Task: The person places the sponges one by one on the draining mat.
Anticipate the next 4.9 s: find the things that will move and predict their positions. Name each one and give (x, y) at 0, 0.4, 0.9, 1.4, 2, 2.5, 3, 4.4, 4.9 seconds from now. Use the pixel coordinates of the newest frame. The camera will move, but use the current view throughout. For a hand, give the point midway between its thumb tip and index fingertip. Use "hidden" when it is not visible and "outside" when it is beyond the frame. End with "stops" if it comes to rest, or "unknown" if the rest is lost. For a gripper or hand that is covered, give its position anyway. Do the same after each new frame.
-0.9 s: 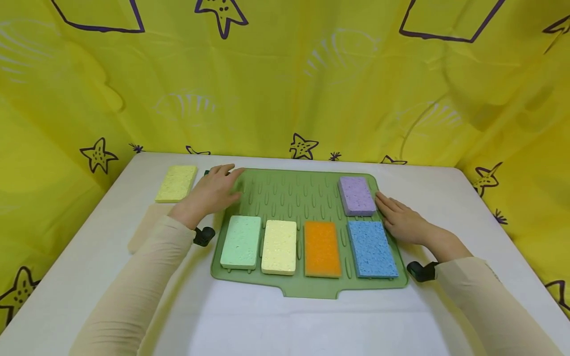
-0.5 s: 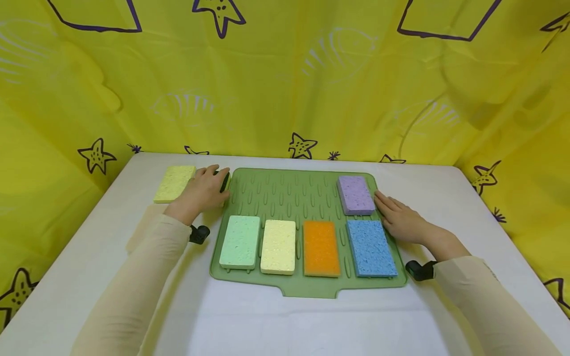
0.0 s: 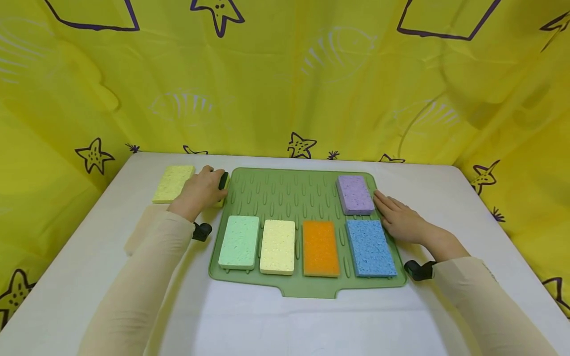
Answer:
yellow sponge with dark green scouring top: (213, 186) (214, 186) (213, 186) (215, 184) (228, 183) (242, 182) (255, 182) (289, 192) (296, 194)
left hand: (228, 181) (227, 182) (227, 181) (229, 178) (245, 178) (261, 181) (269, 188) (304, 196) (311, 200)

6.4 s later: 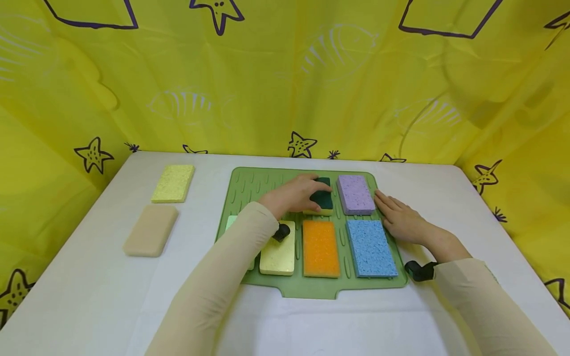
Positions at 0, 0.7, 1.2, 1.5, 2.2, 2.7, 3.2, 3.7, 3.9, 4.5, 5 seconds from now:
left hand: (332, 201) (327, 193) (303, 190) (284, 190) (249, 196) (227, 202) (205, 209) (183, 214) (176, 216) (171, 219) (171, 219)

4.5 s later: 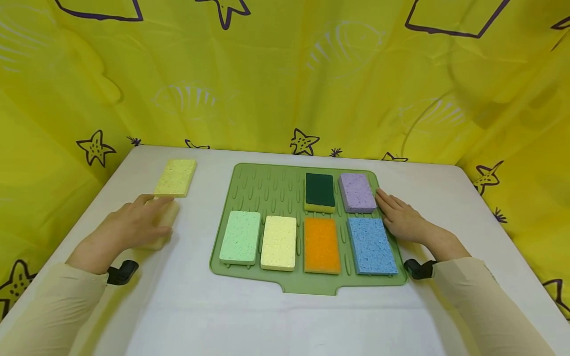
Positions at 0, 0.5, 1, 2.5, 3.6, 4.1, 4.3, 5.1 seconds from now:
beige sponge: (153, 223) (154, 223) (162, 220) (202, 198) (231, 185) (247, 183) (253, 182) (269, 182)
left hand: (173, 214) (173, 213) (178, 208) (215, 186) (249, 174) (265, 173) (270, 173) (289, 183)

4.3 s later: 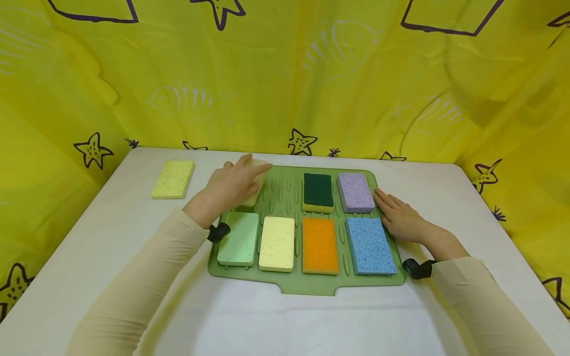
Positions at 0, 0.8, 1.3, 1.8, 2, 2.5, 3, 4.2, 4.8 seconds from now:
beige sponge: (250, 183) (266, 183) (274, 186) (281, 189) stops
left hand: (268, 174) (286, 183) (293, 187) (302, 190) (302, 193) (302, 192) (290, 183) (227, 169) (205, 167)

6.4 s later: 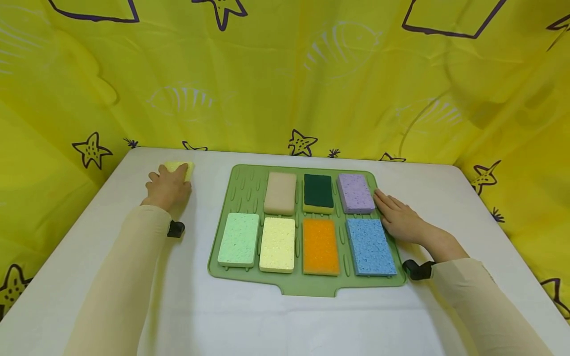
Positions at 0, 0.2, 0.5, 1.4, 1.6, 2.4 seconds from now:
lemon yellow sponge: (175, 179) (175, 179) (176, 179) (198, 176) (206, 176) (236, 184)
left hand: (190, 175) (189, 175) (191, 174) (214, 169) (221, 169) (253, 177)

